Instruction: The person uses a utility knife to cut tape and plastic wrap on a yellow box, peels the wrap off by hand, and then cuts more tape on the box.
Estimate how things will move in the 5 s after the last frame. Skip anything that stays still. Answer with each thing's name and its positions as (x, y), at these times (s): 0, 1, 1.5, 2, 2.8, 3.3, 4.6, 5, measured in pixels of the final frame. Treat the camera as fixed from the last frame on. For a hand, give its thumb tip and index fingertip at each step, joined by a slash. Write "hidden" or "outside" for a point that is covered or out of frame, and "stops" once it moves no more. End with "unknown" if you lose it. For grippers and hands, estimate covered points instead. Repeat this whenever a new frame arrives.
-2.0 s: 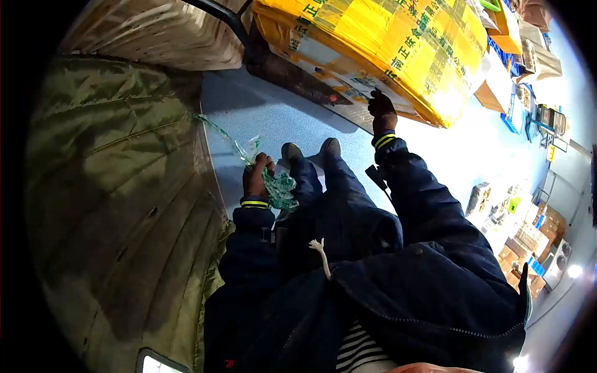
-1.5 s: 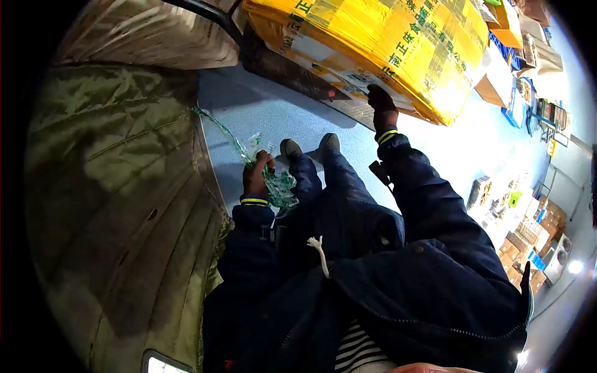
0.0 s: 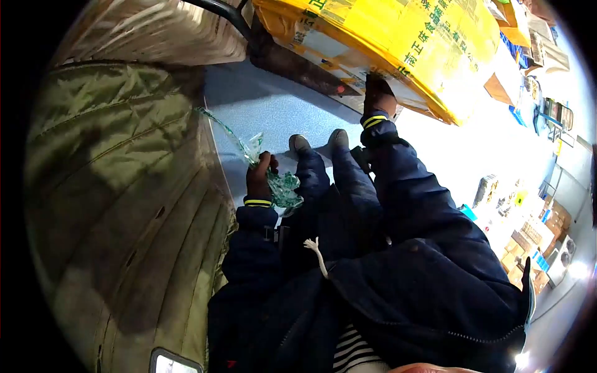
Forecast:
crumpled bunch of clear green-printed tape: (279, 184) (275, 182) (280, 179) (286, 176) (285, 181) (294, 174) (361, 122) (359, 96)
thin utility knife blade: hidden (370, 87) hidden hidden hidden (392, 137) hidden hidden
left hand: (266, 152)/(273, 156) (262, 150)/(268, 154) (268, 146)/(274, 151) (277, 142)/(280, 146) (276, 149)/(280, 152) (283, 138)/(287, 139) (366, 85)/(365, 87) (364, 90)/(360, 84)
right hand: (368, 75)/(372, 76) (380, 92)/(378, 86) (380, 89)/(374, 85) (370, 95)/(376, 86) (355, 81)/(356, 79) (373, 108)/(369, 111) (394, 93)/(396, 87) (381, 105)/(381, 98)

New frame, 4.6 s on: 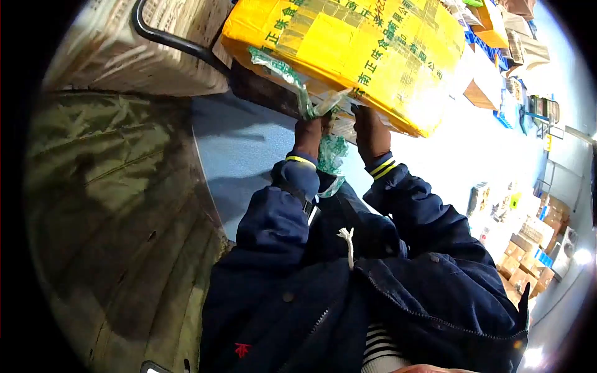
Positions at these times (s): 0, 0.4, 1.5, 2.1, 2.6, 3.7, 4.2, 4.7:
crumpled bunch of clear green-printed tape: (326, 145) (322, 121) (253, 223) (257, 216) stops
thin utility knife blade: hidden hidden (319, 107) (332, 114) (343, 120) hidden (323, 110) (324, 108)
left hand: (328, 109)/(329, 111) (325, 114)/(322, 109) (232, 199)/(236, 200) (239, 189)/(244, 194) (241, 193)/(244, 196) stops
right hand: (353, 114)/(355, 108) (351, 126)/(351, 120) (325, 121)/(329, 115) (356, 113)/(353, 105) (358, 114)/(354, 107) (338, 111)/(341, 100) (334, 113)/(334, 102) (333, 115)/(337, 111)

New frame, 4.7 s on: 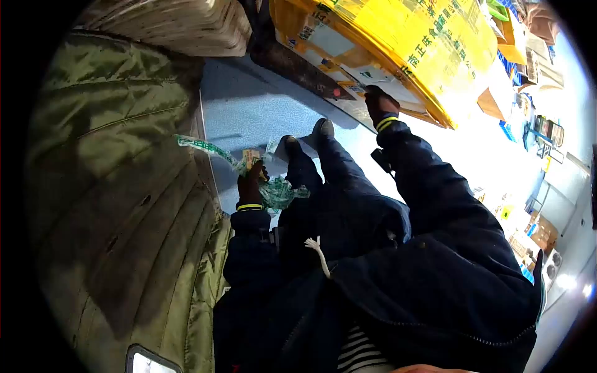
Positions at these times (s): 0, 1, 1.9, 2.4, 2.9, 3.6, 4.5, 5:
right hand: (367, 91)/(369, 88) (374, 82)/(376, 83) (369, 90)/(371, 87) (374, 96)/(374, 87) (370, 87)/(365, 83) (361, 78)/(366, 71) (362, 88)/(366, 85) (373, 91)/(369, 93)

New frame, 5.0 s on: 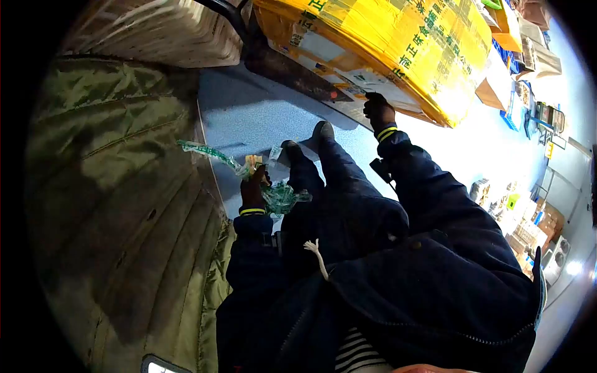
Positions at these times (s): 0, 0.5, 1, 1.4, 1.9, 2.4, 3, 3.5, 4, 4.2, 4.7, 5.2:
crumpled bunch of clear green-printed tape: (276, 194) (277, 195) (279, 193) (278, 193) (278, 193) (279, 193) (280, 192) (309, 173) (314, 161) (313, 170) (385, 159) (391, 28)
thin utility knife blade: (359, 90) (354, 88) (343, 88) hidden hidden hidden (338, 115) (359, 113) (382, 112) (368, 132) (424, 133) (491, 139)
left hand: (259, 167)/(263, 165) (262, 165)/(264, 168) (264, 162)/(268, 167) (263, 163)/(266, 167) (262, 164)/(265, 167) (263, 164)/(267, 167) (264, 161)/(269, 165) (302, 142)/(306, 136) (297, 121)/(302, 126) (299, 133)/(302, 134) (398, 117)/(398, 112) outside
right hand: (368, 94)/(364, 95) (358, 85)/(359, 87) (353, 103)/(350, 96) (364, 92)/(366, 78) (363, 89)/(365, 78) (356, 85)/(360, 78) (345, 90)/(340, 80) (357, 132)/(355, 137) (375, 119)/(369, 105) (369, 95)/(366, 85) (405, 140)/(400, 145) (494, 90)/(478, 82)

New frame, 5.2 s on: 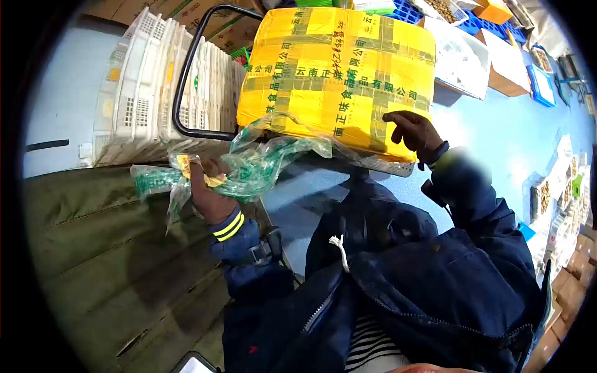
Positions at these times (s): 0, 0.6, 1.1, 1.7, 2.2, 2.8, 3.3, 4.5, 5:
crumpled bunch of clear green-printed tape: (238, 171) (328, 162) (364, 140) (372, 144) (370, 145) (361, 133) (385, 82) (214, 161) (187, 201)
thin utility knife blade: (422, 163) (394, 141) (432, 167) (425, 121) (418, 116) (475, 130) (398, 136) (343, 47) (261, 94)
left hand: (191, 162)/(208, 163) (329, 151)/(333, 145) (357, 95)/(358, 104) (360, 92)/(359, 102) (356, 94)/(354, 105) (357, 95)/(347, 102) (386, 105)/(388, 102) (177, 148)/(190, 144) (146, 198)/(158, 193)
right hand: (397, 117)/(389, 117) (402, 93)/(381, 102) (443, 152)/(423, 159) (429, 119)/(422, 122) (418, 113)/(413, 114) (477, 127)/(474, 128) (400, 146)/(389, 134) (346, 45)/(350, 44) (256, 109)/(258, 104)

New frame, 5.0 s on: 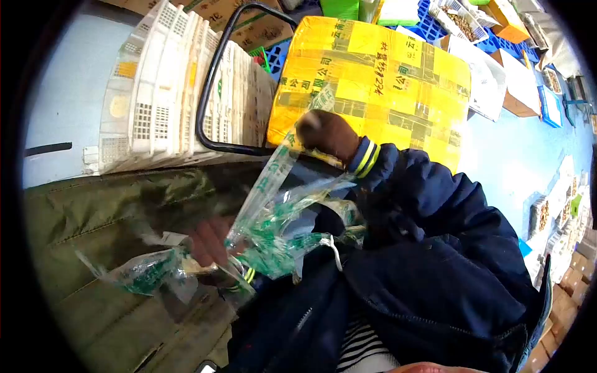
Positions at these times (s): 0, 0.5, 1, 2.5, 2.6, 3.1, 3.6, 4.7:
crumpled bunch of clear green-printed tape: (244, 247) (199, 207) (191, 198) (238, 178) (232, 177) (326, 198) (256, 249) (254, 247)
thin utility knife blade: (311, 120) (366, 107) (331, 72) hidden hidden (290, 251) hidden hidden
left hand: (192, 243)/(206, 238) (158, 189)/(161, 191) (135, 177)/(142, 179) (237, 187)/(239, 182) (237, 185)/(239, 179) (321, 224)/(323, 218) (251, 236)/(253, 233) (243, 234)/(252, 233)
right hand: (305, 137)/(305, 130) (352, 110)/(358, 104) (334, 75)/(337, 73) (265, 155)/(268, 147) (254, 181)/(258, 174) (291, 257)/(283, 244) (373, 181)/(377, 163) (298, 154)/(297, 145)

